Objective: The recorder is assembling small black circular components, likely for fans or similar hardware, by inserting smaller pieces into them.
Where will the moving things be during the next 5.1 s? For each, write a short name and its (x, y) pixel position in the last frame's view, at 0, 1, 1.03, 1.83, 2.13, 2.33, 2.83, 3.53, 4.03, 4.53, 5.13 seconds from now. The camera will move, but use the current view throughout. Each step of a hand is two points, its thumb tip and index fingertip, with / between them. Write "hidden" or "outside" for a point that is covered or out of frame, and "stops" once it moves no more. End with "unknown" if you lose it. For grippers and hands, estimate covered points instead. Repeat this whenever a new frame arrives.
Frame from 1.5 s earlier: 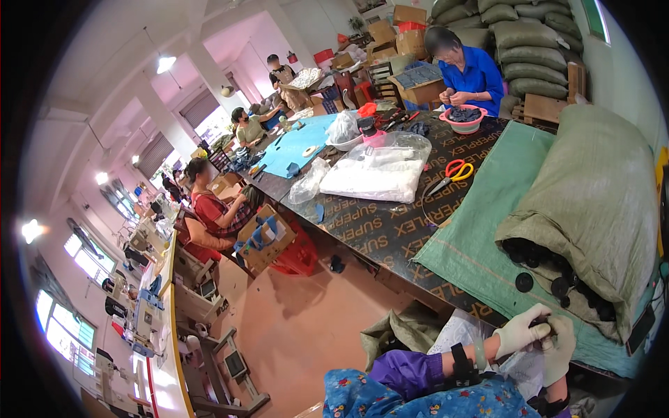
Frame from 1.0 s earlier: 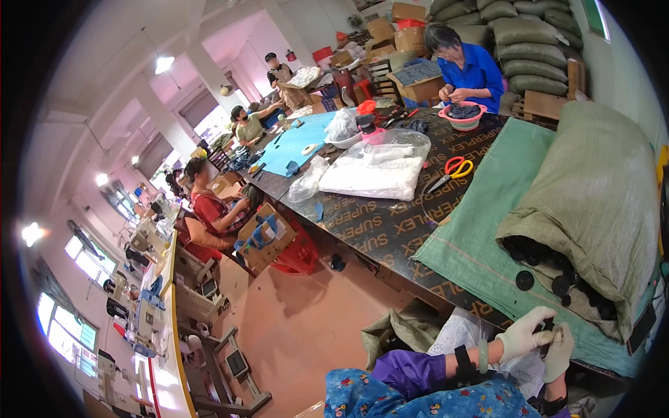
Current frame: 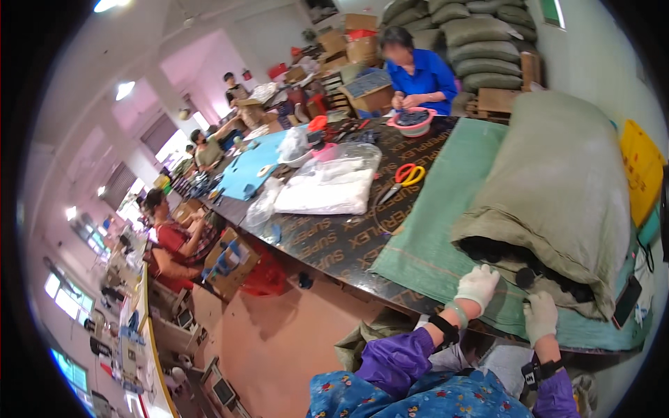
black round plastic component: (493, 288) (500, 314) (500, 314) (494, 322) (491, 323) (492, 324) hidden hidden hidden hidden hidden
left hand: (492, 288)/(491, 278) (503, 314)/(503, 310) (503, 314)/(504, 309) (502, 326)/(502, 306) (501, 324)/(501, 309) (503, 329)/(499, 305) (404, 331)/(407, 324) (372, 365)/(377, 366) (372, 345)/(374, 348) (516, 326)/(511, 325) (526, 344)/(535, 326)
right hand: (526, 309)/(530, 301) (502, 329)/(511, 312) (500, 331)/(510, 314) (507, 322)/(507, 314) (504, 321)/(505, 324) (502, 322)/(504, 319) (533, 307)/(530, 310) (524, 318)/(525, 314) (517, 324)/(521, 319) (544, 343)/(542, 344) (544, 327)/(545, 331)

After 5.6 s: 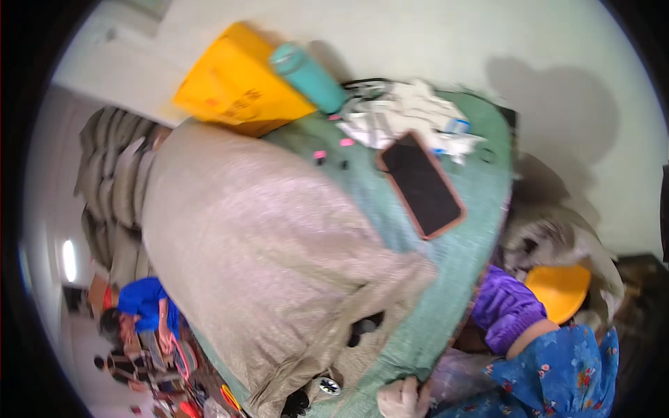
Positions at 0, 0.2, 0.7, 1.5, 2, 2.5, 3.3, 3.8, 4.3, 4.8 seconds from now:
tan zippered fabric bag: hidden hidden hidden (461, 336) outside outside outside outside outside outside
left hand: (422, 385)/(413, 377) (425, 397)/(415, 386) (424, 394)/(414, 383) (419, 376)/(404, 372) outside/(400, 392) outside outside outside outside outside
right hand: (433, 282)/(439, 278) (445, 284)/(451, 280) (453, 292)/(457, 288) (445, 346)/(445, 346) outside unknown

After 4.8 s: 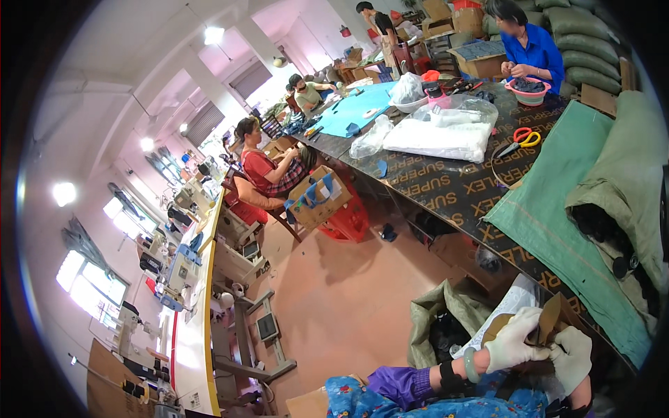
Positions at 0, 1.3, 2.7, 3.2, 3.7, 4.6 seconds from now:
tan zippered fabric bag: (538, 334) (544, 338) (475, 339) (470, 329) stops
left hand: (545, 351)/(548, 313) (516, 365)/(518, 354) (418, 352)/(415, 356) (434, 349)/(437, 341) (433, 355)/(430, 346) (443, 353)/(430, 344)
right hand: (548, 351)/(556, 345) (540, 377)/(546, 367) (450, 356)/(457, 352) (455, 344)/(460, 341) (454, 350)/(457, 344) (457, 350)/(459, 343)

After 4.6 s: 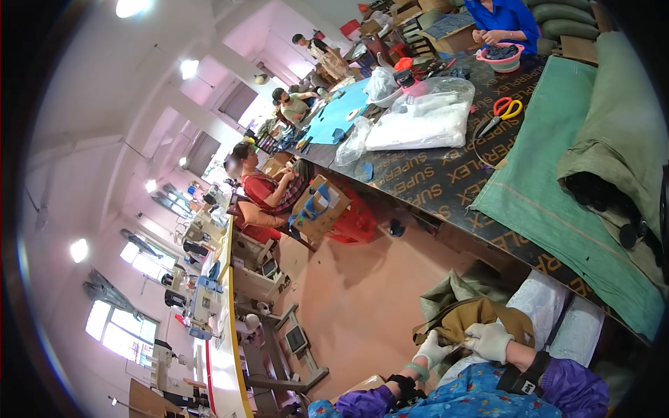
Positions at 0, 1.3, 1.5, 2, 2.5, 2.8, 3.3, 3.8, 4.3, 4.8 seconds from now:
tan zippered fabric bag: (473, 321) (471, 324) (474, 320) (480, 322) (480, 315) (481, 314) (479, 315) (481, 310) (479, 309) (475, 311)
pastry in clear wrapper: hidden (453, 342) (447, 342) (448, 342) (425, 336) (412, 331) (399, 348) (451, 353) (459, 361) (445, 354)
left hand: (455, 345)/(442, 337) (438, 342)/(436, 338) (433, 344)/(431, 340) (436, 343)/(436, 343) (407, 335)/(403, 340) (391, 323)/(390, 327) (392, 325)/(391, 325) (452, 330)/(454, 321) (475, 330)/(476, 322) (444, 324)/(444, 321)
right hand: (463, 343)/(467, 335) (469, 340)/(481, 333) (467, 339)/(479, 332) (468, 340)/(478, 332) (469, 334)/(479, 329) (470, 334)/(480, 328) (471, 333)/(479, 325) (483, 314)/(481, 324) (477, 321)/(476, 316) (479, 328)/(478, 315)

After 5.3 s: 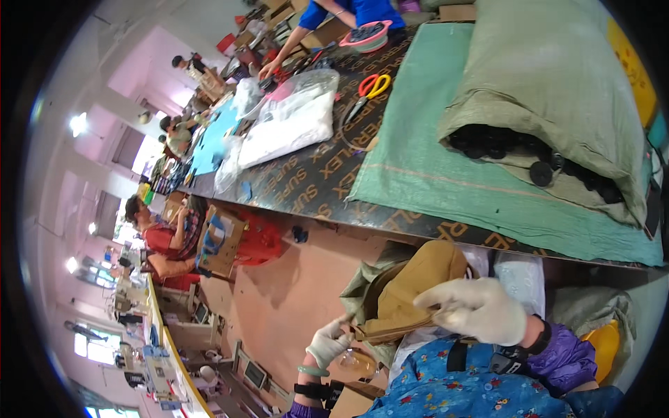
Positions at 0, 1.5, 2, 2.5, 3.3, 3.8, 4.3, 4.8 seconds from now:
tan zippered fabric bag: (416, 291) (550, 293) hidden hidden hidden hidden hidden hidden
pastry in clear wrapper: (355, 364) hidden hidden hidden (367, 335) (335, 339) (329, 340) (204, 357)
left hand: (353, 332)/(354, 319) (370, 296)/(374, 291) (373, 286)/(376, 282) (364, 297)/(365, 293) (346, 326)/(347, 321) (322, 345)/(319, 338) (310, 342)/(313, 340) (187, 362)/(192, 362)
right hand: (440, 318)/(422, 302) (572, 282)/(574, 282) (568, 266)/(570, 259) (569, 255)/(572, 249) (561, 269)/(563, 256) (542, 180)/(536, 159) (537, 183)/(534, 161) (541, 176)/(538, 155)

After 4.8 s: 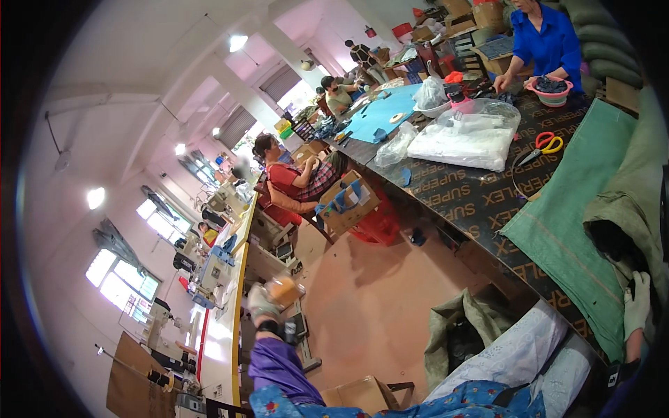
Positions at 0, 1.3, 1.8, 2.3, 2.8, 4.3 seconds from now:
black round plastic component: hidden hidden hidden hidden (613, 298) (602, 323)
pastry in clear wrapper: (282, 291) (442, 228) (464, 217) (477, 210) stops
left hand: (261, 285)/(266, 287) (425, 203)/(428, 201) (468, 178)/(469, 178) (469, 193)/(473, 186) (605, 305)/(616, 288) (597, 326)/(604, 324)
right hand: (632, 294)/(638, 274) (626, 297)/(633, 278) (622, 300)/(631, 281) (620, 298)/(630, 280) (638, 305)/(644, 292) (595, 343)/(601, 328)

